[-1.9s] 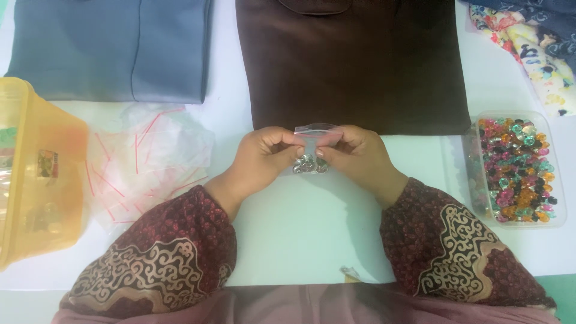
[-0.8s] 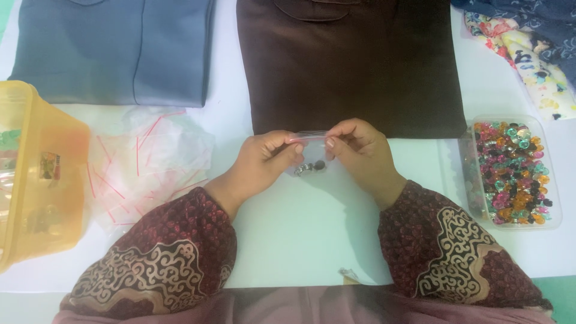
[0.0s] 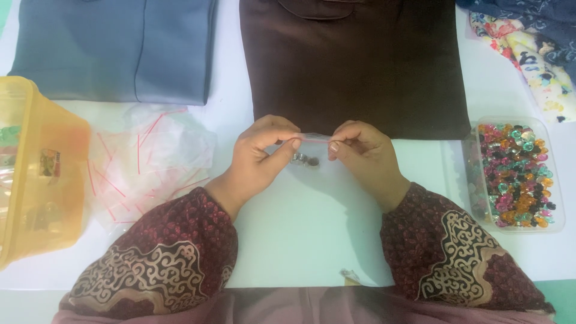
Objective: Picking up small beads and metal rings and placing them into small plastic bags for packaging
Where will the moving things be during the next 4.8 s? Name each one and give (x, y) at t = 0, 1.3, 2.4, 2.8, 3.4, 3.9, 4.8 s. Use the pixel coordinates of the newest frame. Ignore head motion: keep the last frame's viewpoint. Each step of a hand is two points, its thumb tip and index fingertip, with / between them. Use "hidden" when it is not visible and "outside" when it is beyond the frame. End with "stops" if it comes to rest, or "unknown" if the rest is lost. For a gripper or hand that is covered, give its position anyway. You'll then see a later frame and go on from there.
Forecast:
small zip bag of silver buttons: (311, 151) (312, 156) (315, 181) (316, 179) (314, 179) stops
left hand: (299, 140)/(305, 137) (297, 144)/(301, 144) (296, 192)/(295, 190) (304, 219)/(308, 198) (293, 198)/(291, 203) (293, 200)/(290, 207) (294, 204)/(288, 210)
right hand: (334, 142)/(331, 142) (333, 148)/(333, 148) (341, 181)/(337, 177) (320, 199)/(320, 191) (326, 192)/(324, 186) (324, 198)/(313, 198) (326, 212)/(321, 196)

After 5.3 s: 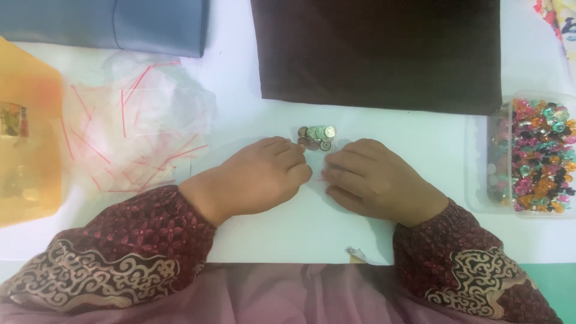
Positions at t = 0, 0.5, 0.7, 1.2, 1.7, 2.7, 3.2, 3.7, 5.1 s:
small zip bag of silver buttons: (317, 151) (318, 152) (314, 165) (183, 270) outside outside hidden hidden hidden
left hand: (282, 165)/(285, 178) (304, 173)/(299, 168) (302, 193)/(296, 185) (127, 279)/(124, 273) outside (161, 316)/(157, 288) (326, 274)/(332, 259) (479, 238)/(489, 223) (452, 217)/(502, 194)
right hand: (328, 181)/(328, 176) (332, 174)/(327, 172) (327, 185)/(324, 182) (198, 250)/(194, 247) outside (136, 271)/(156, 254) (349, 226)/(347, 233) outside (528, 126)/(511, 112)

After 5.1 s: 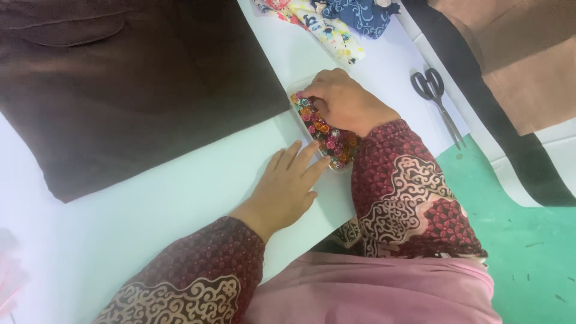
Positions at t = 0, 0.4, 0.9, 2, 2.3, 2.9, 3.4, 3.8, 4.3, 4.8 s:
left hand: (311, 194)/(327, 159) (311, 191)/(327, 161) (310, 190)/(328, 163) (309, 190)/(327, 162) (314, 190)/(321, 171) (186, 237)/(188, 226) (210, 239)/(211, 217) (300, 196)/(296, 179) (349, 183)/(331, 159) (351, 186)/(337, 159)
right hand: (315, 102)/(301, 97) (349, 122)/(331, 124) (349, 142)/(333, 151) (343, 147)/(330, 139) (344, 147)/(333, 140) (213, 220)/(212, 220) (311, 181)/(302, 173) (366, 143)/(358, 140) (359, 145)/(356, 144) (365, 140)/(355, 140)

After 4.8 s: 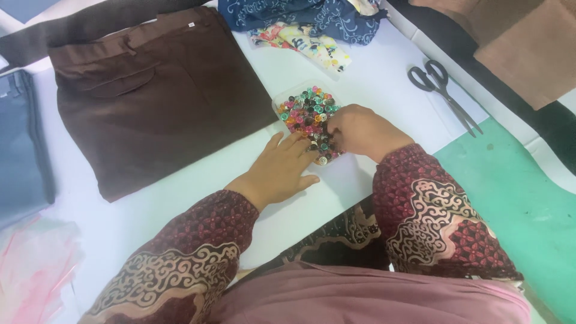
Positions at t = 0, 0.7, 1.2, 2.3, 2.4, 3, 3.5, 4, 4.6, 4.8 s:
orange translucent button: hidden hidden hidden hidden hidden hidden hidden hidden (239, 162) (202, 193)
orange translucent button: hidden hidden hidden hidden hidden hidden hidden hidden (291, 145) (236, 183)
left hand: (322, 176)/(316, 154) (302, 134)/(304, 131) (304, 136)/(300, 133) (203, 208)/(206, 205) (202, 212)/(205, 204) (241, 185)/(243, 178) (292, 120)/(293, 121) (297, 120)/(295, 118) (235, 164)/(240, 160) (198, 199)/(202, 194)
right hand: (338, 134)/(332, 135) (339, 137)/(336, 136) (337, 136)/(336, 135) (219, 199)/(217, 198) (218, 200)/(216, 198) (295, 141)/(291, 137) (321, 123)/(317, 113) (320, 124)/(319, 115) (288, 150)/(283, 145) (240, 186)/(232, 187)

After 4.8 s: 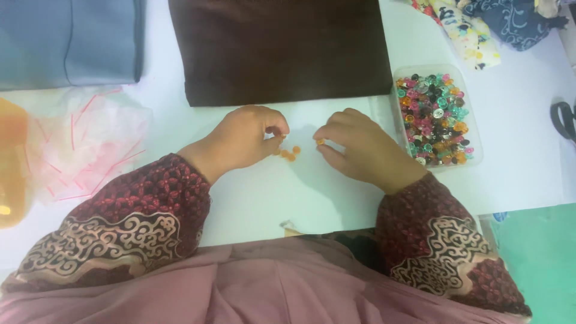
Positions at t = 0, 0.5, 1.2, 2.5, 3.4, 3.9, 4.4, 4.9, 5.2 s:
orange translucent button: (284, 136) hidden hidden hidden (271, 149) stops
orange translucent button: (320, 141) hidden hidden hidden (286, 144) stops
orange translucent button: hidden hidden hidden (467, 126) (299, 131) (292, 142) stops
left hand: (276, 140)/(283, 137) (268, 142)/(271, 139) (288, 146)/(294, 151) (411, 110)/(410, 110) (253, 149)/(261, 151) (260, 154)/(263, 156) (252, 147)/(254, 152) (250, 147)/(257, 149) (254, 148)/(264, 147)
right hand: (325, 146)/(316, 144) (285, 144)/(281, 141) (307, 150)/(300, 149) (469, 135)/(467, 124) (304, 136)/(297, 132) (295, 144)/(293, 140) (302, 135)/(297, 137) stops

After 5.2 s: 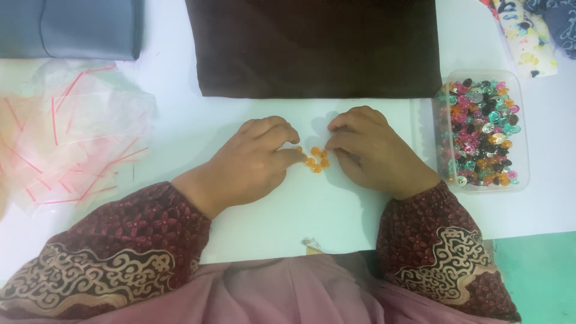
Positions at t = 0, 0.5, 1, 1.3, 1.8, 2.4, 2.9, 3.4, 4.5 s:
left hand: (283, 158)/(294, 157) (290, 160)/(302, 160) (286, 149)/(295, 145) (299, 160)/(305, 149) (446, 197)/(450, 172) (458, 204)/(458, 167) (333, 171)/(343, 154) (287, 144)/(296, 136) (282, 157)/(297, 139)
right hand: (335, 146)/(331, 148) (334, 148)/(331, 150) (340, 147)/(329, 151) (368, 159)/(360, 162) (503, 153)/(501, 146) (497, 150)/(497, 144) (500, 142)/(499, 139) (316, 138)/(311, 137) (328, 138)/(316, 140)

